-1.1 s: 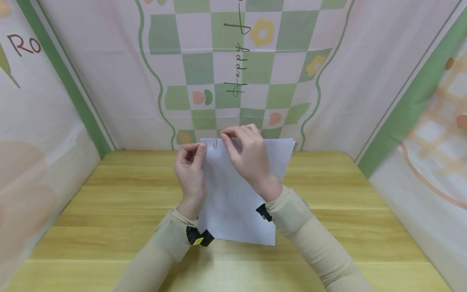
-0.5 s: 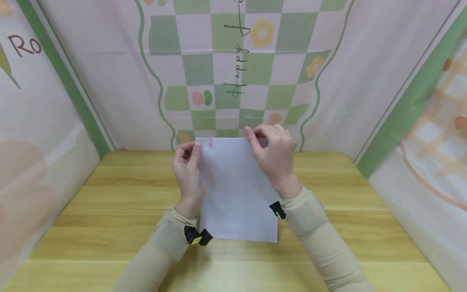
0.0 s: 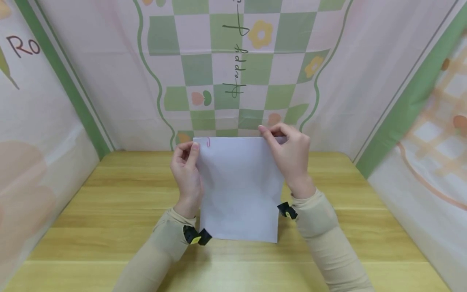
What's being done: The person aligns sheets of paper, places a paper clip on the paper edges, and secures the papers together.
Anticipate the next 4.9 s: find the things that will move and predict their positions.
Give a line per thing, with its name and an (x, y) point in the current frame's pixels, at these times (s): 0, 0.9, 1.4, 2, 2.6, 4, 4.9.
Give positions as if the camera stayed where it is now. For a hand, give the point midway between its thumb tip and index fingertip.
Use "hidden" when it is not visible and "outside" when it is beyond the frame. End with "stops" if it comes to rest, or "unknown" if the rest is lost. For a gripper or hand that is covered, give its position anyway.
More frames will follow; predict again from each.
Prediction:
white paper stack with red paper clip: (239, 191) (240, 187) (240, 186) (241, 186) (240, 184) (237, 183) (238, 178)
right hand: (273, 132) (284, 138) (280, 149) (278, 157) (273, 164) (270, 174) (271, 169)

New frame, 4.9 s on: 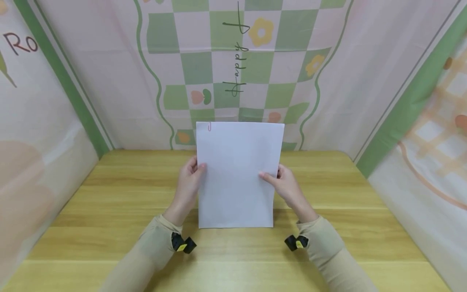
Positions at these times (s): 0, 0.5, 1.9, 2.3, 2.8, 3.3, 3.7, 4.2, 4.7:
white paper stack with red paper clip: (238, 178) (239, 177) (238, 176) (238, 177) (237, 181) (238, 184) (237, 184) (239, 187) (240, 187)
left hand: (215, 160) (217, 166) (217, 166) (219, 168) (218, 170) (219, 175) stops
right hand: (271, 168) (273, 168) (273, 167) (272, 168) (271, 171) (272, 174) (273, 175) (275, 177) (276, 179)

